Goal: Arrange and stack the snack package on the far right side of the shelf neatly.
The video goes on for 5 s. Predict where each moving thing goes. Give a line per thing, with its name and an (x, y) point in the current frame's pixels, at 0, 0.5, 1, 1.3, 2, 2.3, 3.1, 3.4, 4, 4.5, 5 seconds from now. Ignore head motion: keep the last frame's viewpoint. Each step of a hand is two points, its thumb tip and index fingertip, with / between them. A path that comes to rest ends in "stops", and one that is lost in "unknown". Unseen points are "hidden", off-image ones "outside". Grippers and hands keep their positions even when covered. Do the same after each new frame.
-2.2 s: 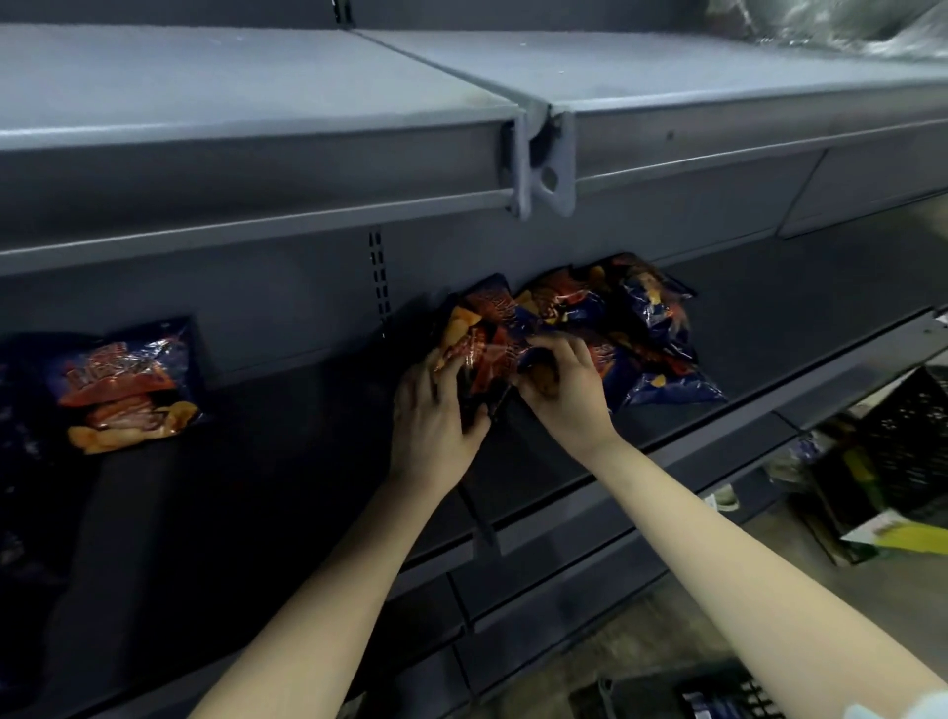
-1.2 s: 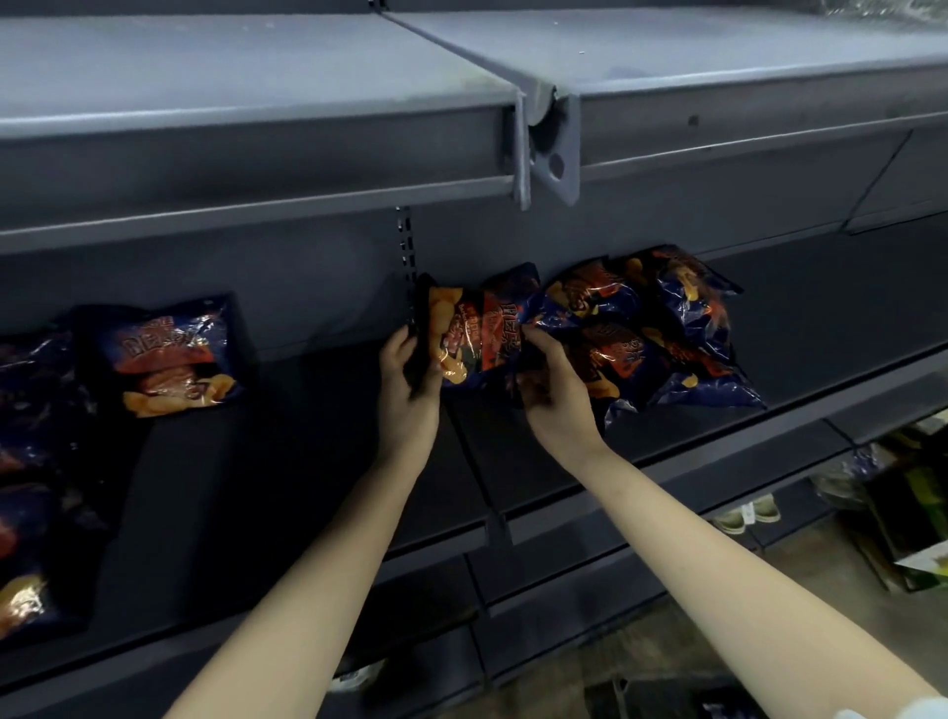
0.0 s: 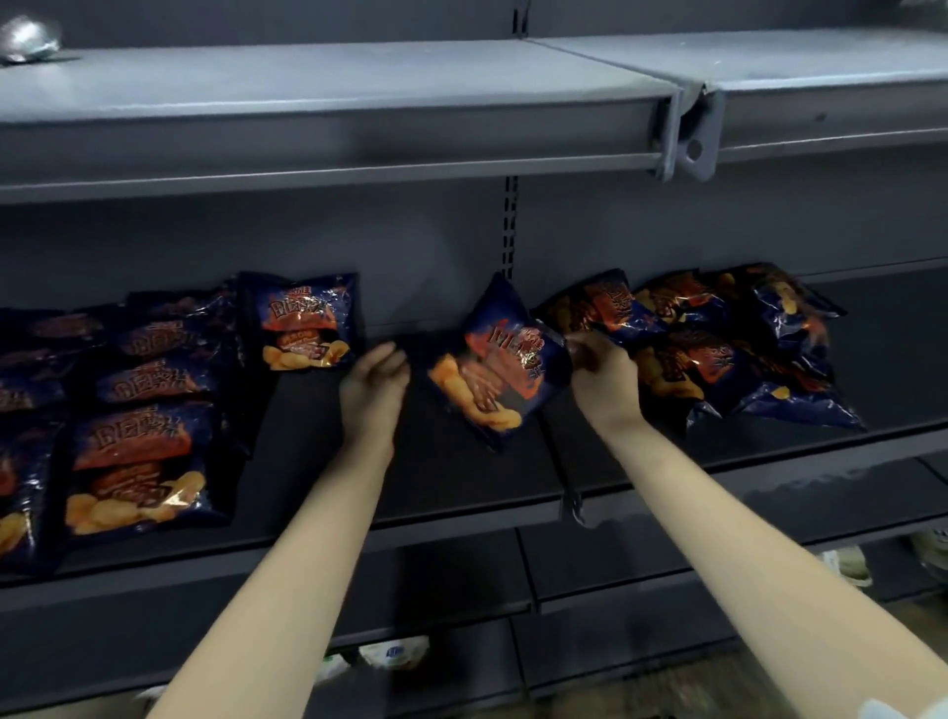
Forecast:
blue chip bag: (498, 363) (478, 409) (352, 404) (333, 367) (292, 349) (295, 348) (295, 334) stops
blue chip bag: (692, 375) (692, 375) (692, 375) (692, 375) (692, 375) (692, 375) (692, 375) (692, 371) (701, 386) (532, 362) (314, 402)
left hand: (405, 374)/(398, 345) (423, 342)/(429, 347) (277, 347)/(271, 339) (314, 434)/(295, 395) (333, 463)/(331, 421) (337, 463)/(330, 416) (583, 383)/(587, 340) (689, 434)/(689, 360) (695, 445)/(697, 385) (486, 351)/(458, 316) (280, 411)/(264, 384)
right hand: (583, 360)/(564, 340) (513, 329)/(511, 314) (373, 404)/(384, 374) (351, 368)/(364, 345) (319, 346)/(351, 323) (323, 344)/(355, 322) (623, 335)/(637, 322) (690, 409)/(698, 384) (703, 391)/(748, 390) (568, 353)/(558, 340) (332, 394)/(349, 364)

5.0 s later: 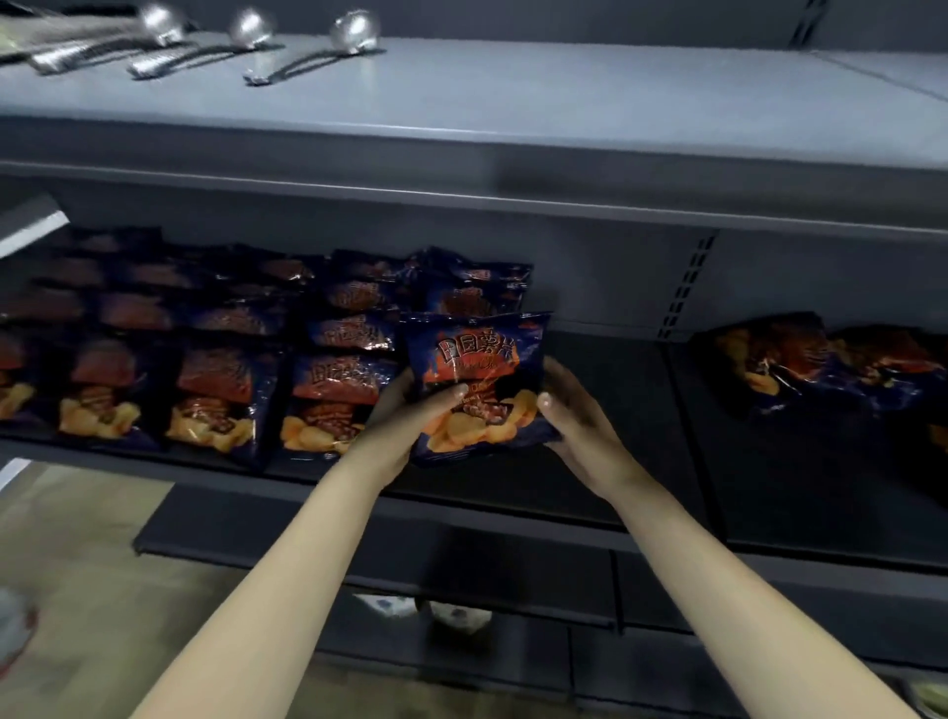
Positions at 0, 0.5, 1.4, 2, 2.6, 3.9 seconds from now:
blue chip bag: (477, 383) (468, 390) (461, 366) (455, 353) stops
blue chip bag: (770, 360) (770, 360) (770, 360) (770, 360) (770, 360) (708, 363)
left hand: (464, 390)/(456, 363) (453, 397)/(444, 364) (465, 462)/(468, 450) (498, 468)/(509, 453) (717, 475)/(724, 460) (641, 394)/(634, 368)
right hand: (529, 391)/(525, 358) (472, 425)/(483, 379) (461, 385)/(490, 364) (537, 425)/(597, 400) (763, 444)/(810, 432) (758, 369)/(749, 363)

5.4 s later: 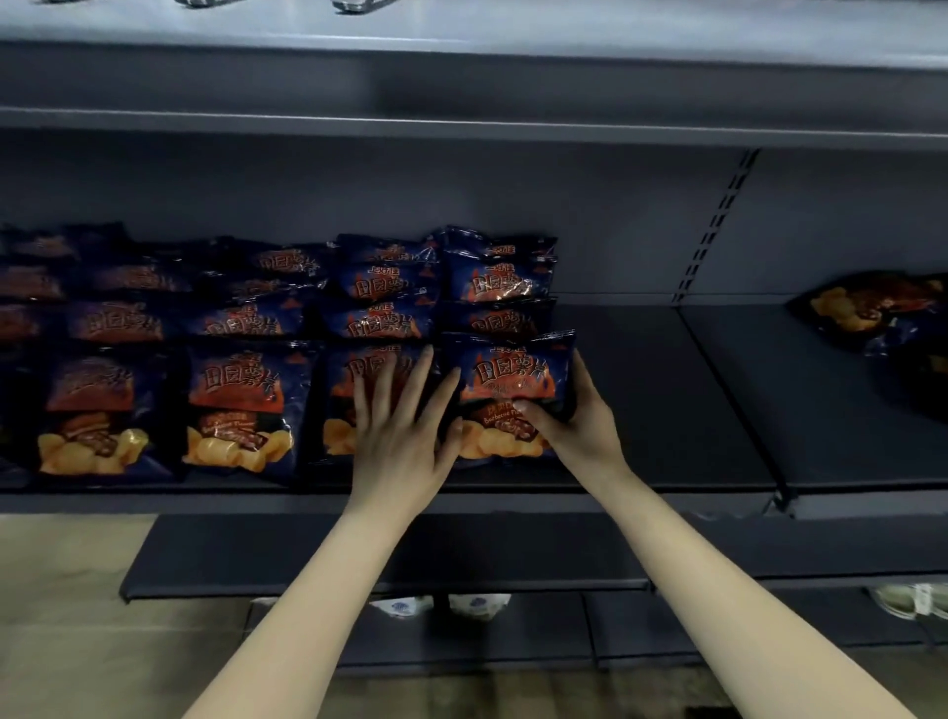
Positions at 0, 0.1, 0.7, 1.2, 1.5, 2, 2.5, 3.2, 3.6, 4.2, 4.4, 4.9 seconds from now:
blue chip bag: outside outside outside outside outside outside outside (894, 387) (756, 384) (695, 345) (666, 327) (610, 293)
left hand: (459, 420)/(451, 371) (458, 422)/(448, 371) (452, 426)/(439, 375) (533, 388)/(523, 322) (716, 416)/(719, 347) (940, 423)/(941, 366) outside (810, 302)/(815, 341) (760, 363)/(729, 336) (660, 385)/(610, 326) (665, 423)/(643, 380) (652, 439)/(628, 425)
right hand: (512, 401)/(553, 340) (511, 405)/(560, 340) (518, 405)/(561, 354) (585, 394)/(626, 353) (778, 408)/(826, 377) outside outside outside (827, 397)/(818, 389) (706, 379)/(715, 357) (673, 365)/(679, 347) (631, 316)/(630, 299)

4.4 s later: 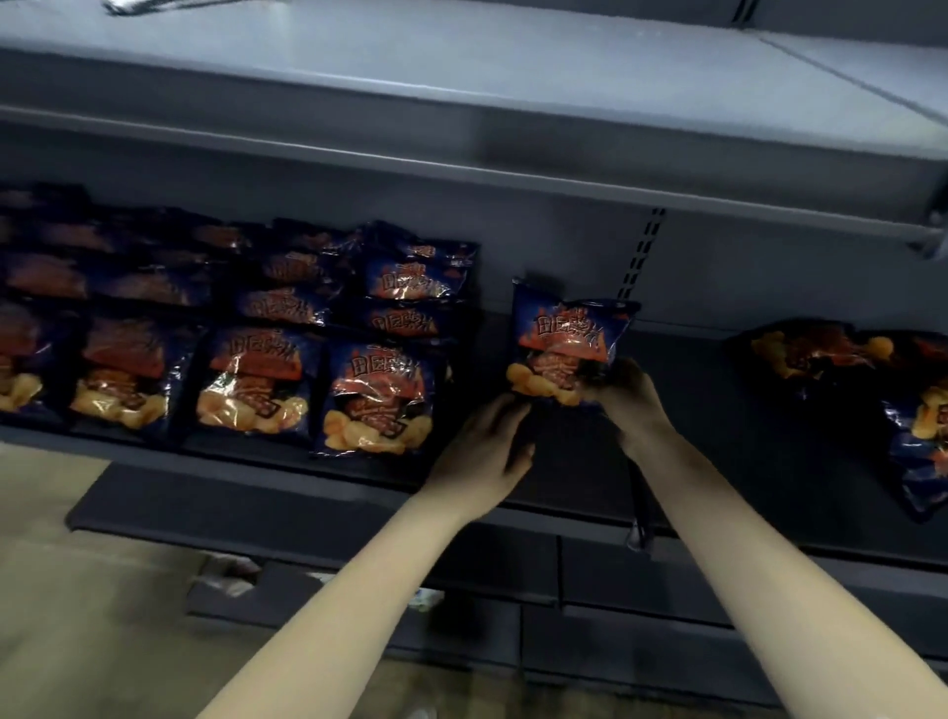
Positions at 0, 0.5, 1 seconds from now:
blue chip bag: (567, 347) (533, 306) (518, 299)
left hand: (532, 441)/(526, 395) (522, 455)/(515, 439) (520, 457)/(516, 439)
right hand: (566, 385)/(581, 368) (547, 331)/(556, 315) (540, 331)/(591, 308)

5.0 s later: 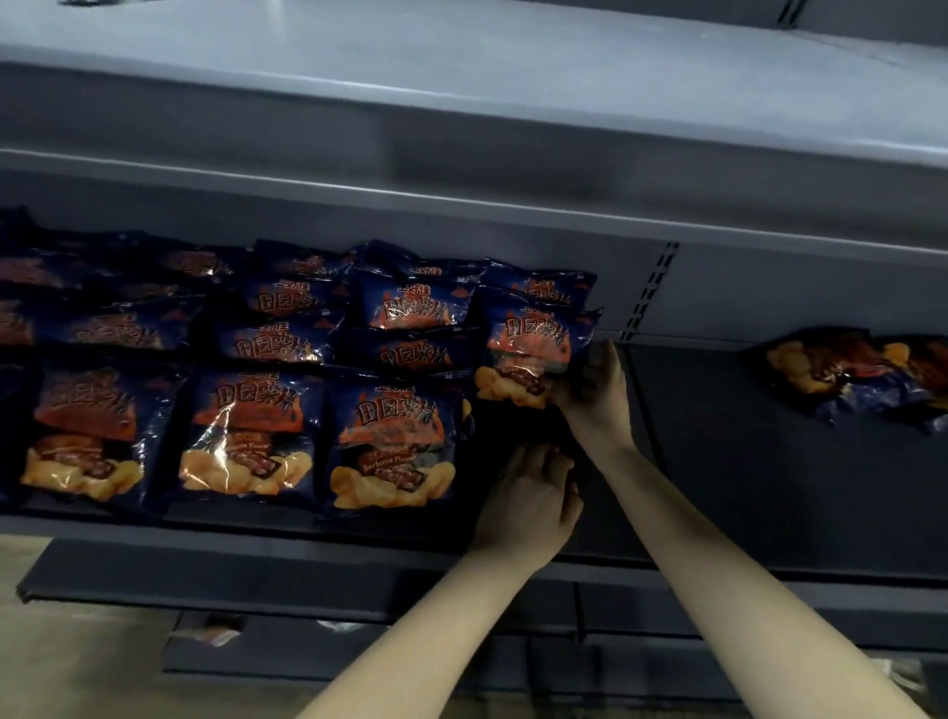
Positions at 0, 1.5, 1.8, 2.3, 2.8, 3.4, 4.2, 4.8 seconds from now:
blue chip bag: (530, 353) (539, 336) stops
blue chip bag: (829, 372) (850, 376) (854, 373) (823, 382) (710, 416) (566, 416) (542, 396) (542, 396)
left hand: (572, 487)/(567, 476) (823, 474)/(819, 451) (850, 466)/(846, 440) (827, 408)/(780, 361) (704, 386)/(703, 366) (546, 454)/(546, 387) (532, 472)/(530, 397) (791, 481)/(774, 429)
right hand: (546, 386)/(586, 349) (888, 409)/(947, 376) (884, 398)/outside (848, 407)/(937, 347) (765, 437)/(745, 354) (569, 431)/(584, 383) (569, 419)/(615, 367) (841, 434)/(882, 401)

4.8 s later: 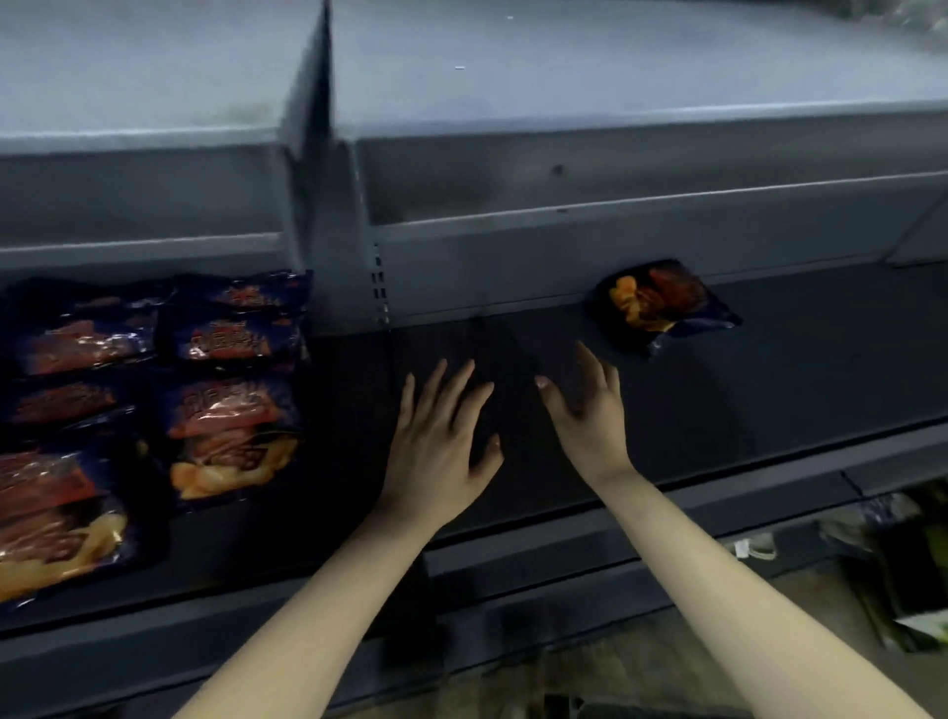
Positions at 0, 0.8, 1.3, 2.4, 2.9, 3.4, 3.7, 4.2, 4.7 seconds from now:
blue chip bag: (662, 301) (653, 301) (643, 308) (300, 445) (245, 470) (231, 479) (239, 478) (234, 482) (221, 484)
left hand: (491, 437)/(482, 389) (624, 457)/(597, 412) (616, 455)/(591, 416) (264, 467)/(236, 435) (174, 522)/(94, 455) (182, 533)/(132, 467) (177, 526)/(144, 466) (178, 523)/(149, 466) (161, 539)/(122, 475)
right hand: (541, 379)/(579, 339) (664, 341)/(696, 311) (667, 332)/(682, 310) (311, 476)/(318, 410) (223, 510)/(262, 432) (234, 519)/(221, 450) (237, 523)/(228, 452) (233, 521)/(232, 455) (253, 505)/(270, 447)

